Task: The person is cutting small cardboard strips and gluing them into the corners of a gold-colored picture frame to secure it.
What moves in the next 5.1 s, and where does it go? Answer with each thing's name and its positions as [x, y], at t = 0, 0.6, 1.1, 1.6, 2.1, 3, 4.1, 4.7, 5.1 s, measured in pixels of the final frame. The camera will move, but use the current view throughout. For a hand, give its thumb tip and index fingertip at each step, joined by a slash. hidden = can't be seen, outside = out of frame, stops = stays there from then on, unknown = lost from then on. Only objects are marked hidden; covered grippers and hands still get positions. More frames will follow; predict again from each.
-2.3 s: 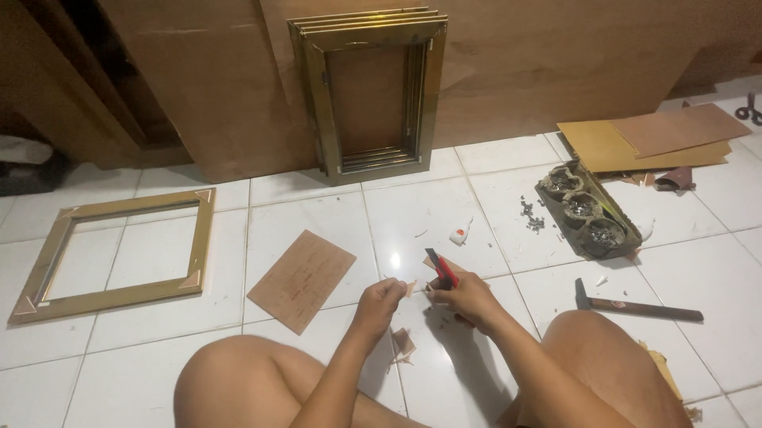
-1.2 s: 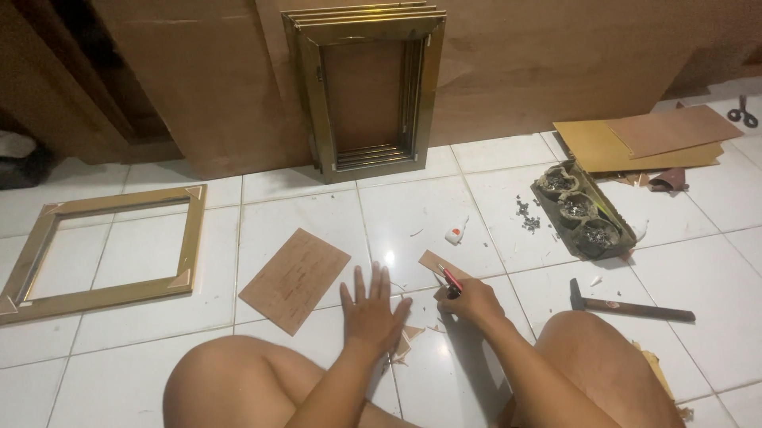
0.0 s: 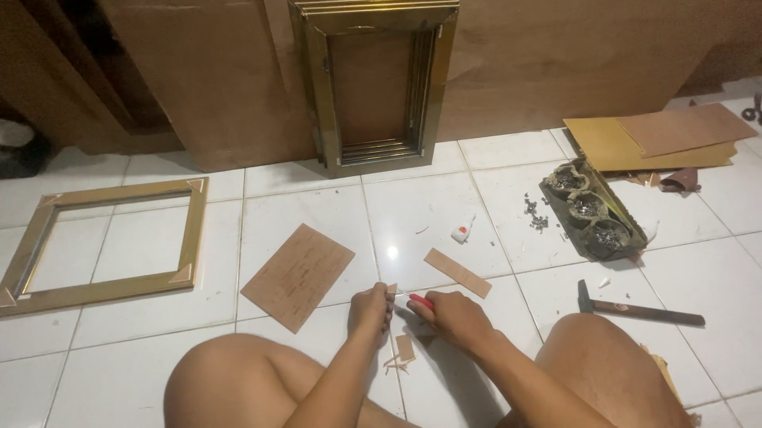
red utility knife: [420, 303] [416, 303] [412, 299] [433, 277] [439, 297] [416, 300] [414, 304] [408, 300] [406, 297]
small cardboard triangle: [392, 289] [391, 288] [392, 287] [397, 286] [408, 286] [384, 289] stops
left hand: [383, 291]/[394, 301] [379, 288]/[396, 301] [383, 289]/[394, 299] [392, 283]/[392, 297] [403, 287]/[399, 284] [378, 287]/[386, 296] [373, 282]/[384, 297] stops
right hand: [416, 301]/[427, 320] [407, 305]/[427, 322] [406, 299]/[427, 315] [407, 280]/[419, 298] [422, 283]/[429, 295] [401, 299]/[412, 321] [404, 295]/[418, 328] [401, 297]/[417, 319] [404, 292]/[413, 318]

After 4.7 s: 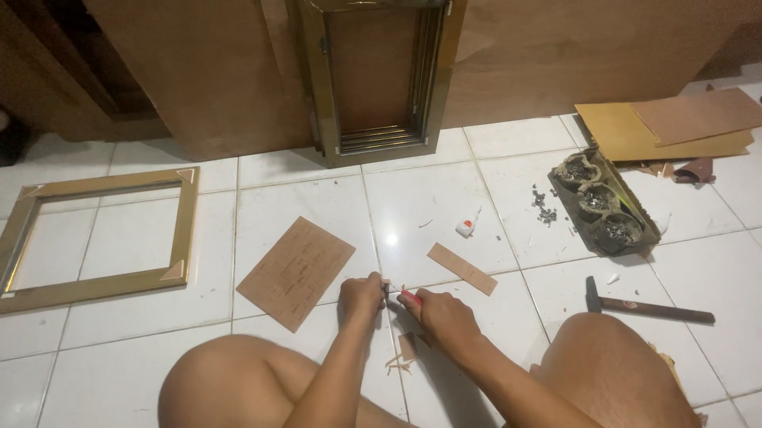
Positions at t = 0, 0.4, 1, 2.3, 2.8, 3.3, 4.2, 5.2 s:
red utility knife: [411, 298] [409, 295] [405, 295] [509, 251] [481, 265] [462, 260] [429, 287] [443, 256]
long brown cardboard strip: [462, 269] [462, 269] [462, 269] [462, 269] [456, 266] [409, 278] [408, 275] [387, 313]
left hand: [374, 279]/[387, 295] [374, 281]/[387, 293] [374, 279]/[387, 295] [443, 315]/[429, 273] [425, 349]/[412, 331] [396, 292]/[402, 279] [406, 283]/[399, 279] [389, 311]/[394, 298]
right hand: [404, 296]/[420, 318] [406, 290]/[415, 317] [400, 295]/[421, 316] [498, 253]/[494, 267] [474, 291]/[473, 277] [448, 266]/[454, 271] [431, 297]/[438, 301] [428, 271]/[426, 270]

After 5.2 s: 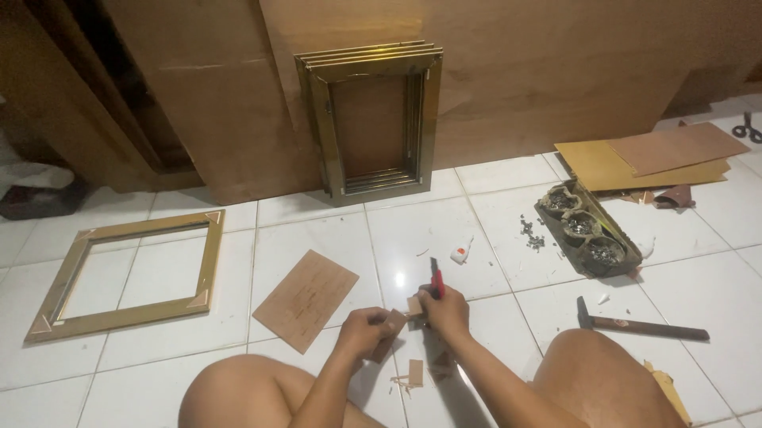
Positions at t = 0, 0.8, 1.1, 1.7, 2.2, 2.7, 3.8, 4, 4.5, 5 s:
red utility knife: [437, 282] [426, 292] [418, 298] [415, 297] [434, 322] [439, 297] [420, 292] [421, 291] [431, 308] [444, 295]
small cardboard piece: [414, 306] [411, 295] [408, 298] [406, 300] [413, 295] [409, 292] [414, 299] [413, 295] [417, 289] [410, 297]
left hand: [388, 332]/[393, 321] [390, 315]/[404, 304] [404, 302]/[407, 297] [405, 301]/[405, 297] [404, 301]/[402, 303] [395, 296]/[400, 282] [410, 294]/[408, 293] [411, 298]/[405, 294] [416, 294]/[405, 293] [401, 296]/[404, 282]
right hand: [423, 295]/[422, 296] [422, 299]/[429, 309] [418, 306]/[427, 311] [418, 306]/[423, 309] [441, 336]/[443, 339] [437, 305]/[442, 314] [423, 300]/[430, 307] [423, 301]/[431, 307] [433, 316]/[441, 325] [430, 317]/[434, 299]

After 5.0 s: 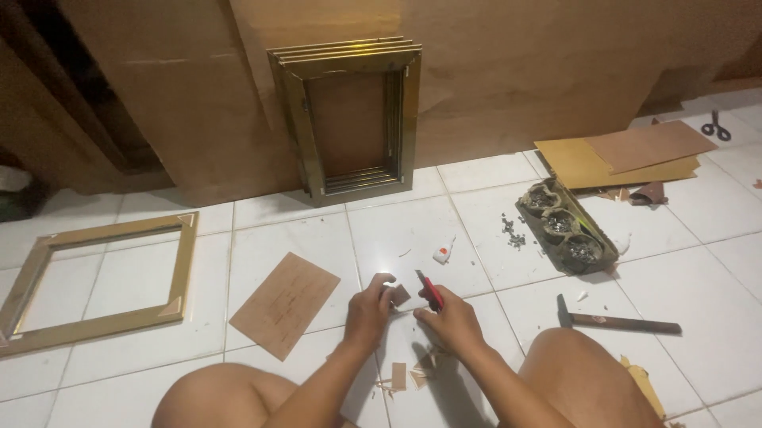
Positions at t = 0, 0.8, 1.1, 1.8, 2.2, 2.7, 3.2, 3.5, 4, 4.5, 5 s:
red utility knife: [432, 292] [436, 296] [418, 296] [403, 319] [402, 323] [397, 318] [418, 303] [422, 303] [403, 324] [397, 327] [396, 322]
small cardboard piece: [399, 295] [382, 310] [392, 306] [376, 310] [377, 309] [378, 308] [381, 304] [396, 310] [375, 317] stops
left hand: [389, 294]/[393, 280] [376, 310]/[378, 305] [388, 307]/[391, 301] [367, 307]/[377, 318] [368, 307]/[379, 320] [369, 303]/[382, 317] [376, 306]/[381, 318] [397, 305]/[399, 331] [368, 314]/[373, 325] stops
right hand: [418, 315]/[422, 297] [418, 309]/[423, 322] [402, 314]/[401, 316] [396, 320]/[407, 330] [393, 322]/[408, 336] [391, 318]/[408, 333] [399, 307]/[412, 323] [407, 310]/[412, 329] [394, 328]/[412, 344] [391, 330]/[414, 346] [389, 323]/[413, 336]

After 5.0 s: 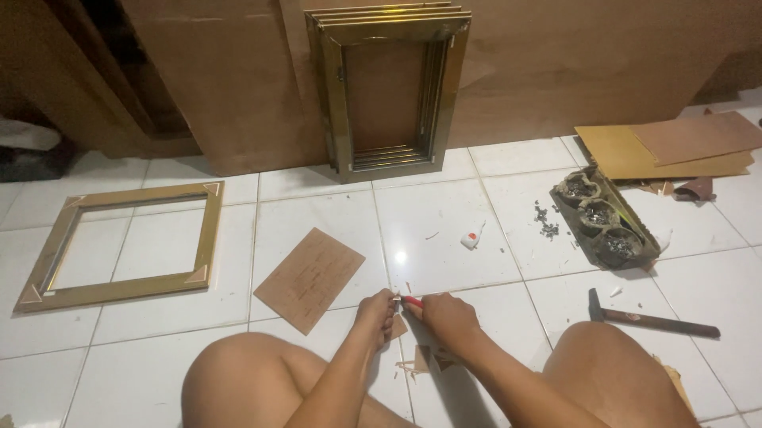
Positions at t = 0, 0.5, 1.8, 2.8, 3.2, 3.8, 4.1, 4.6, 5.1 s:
red utility knife: [413, 303] [473, 292] [438, 309] [414, 307] [413, 304] [437, 283] [427, 290] [420, 300] [417, 298]
small cardboard piece: [395, 297] [402, 302] hidden [401, 329] stops
left hand: [390, 295]/[393, 304] [403, 303]/[400, 325] [407, 294]/[411, 310] [385, 292]/[399, 304] [389, 293]/[399, 303] [410, 297]/[416, 299] [392, 297]/[400, 303] [387, 287]/[402, 297] [388, 287]/[400, 298]
right hand: [406, 304]/[429, 318] [473, 295]/[471, 305] [427, 285]/[422, 308] [418, 315]/[426, 321] [419, 314]/[428, 313] [425, 293]/[420, 303] [425, 302]/[424, 303] [424, 313]/[424, 310] [421, 310]/[426, 313]

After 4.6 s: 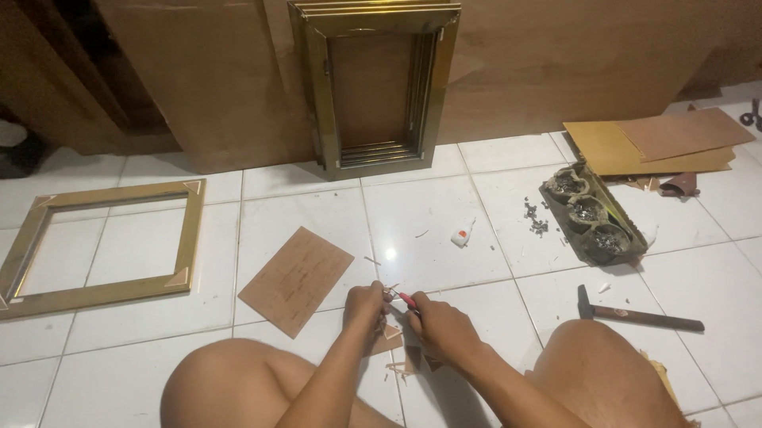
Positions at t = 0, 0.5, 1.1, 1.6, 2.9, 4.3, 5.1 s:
red utility knife: [410, 302] [407, 300] [411, 300] [401, 306] [401, 303] [437, 257] hidden
left hand: [376, 289]/[392, 299] [377, 289]/[390, 300] [377, 290]/[393, 302] [376, 288]/[392, 302] [377, 287]/[392, 302] [353, 292]/[330, 257] [245, 200]/[263, 179]
right hand: [414, 315]/[415, 313] [411, 313]/[416, 315] [418, 313]/[422, 319] [409, 314]/[415, 321] [405, 313]/[411, 323] [426, 280]/[434, 258] [353, 47]/outside

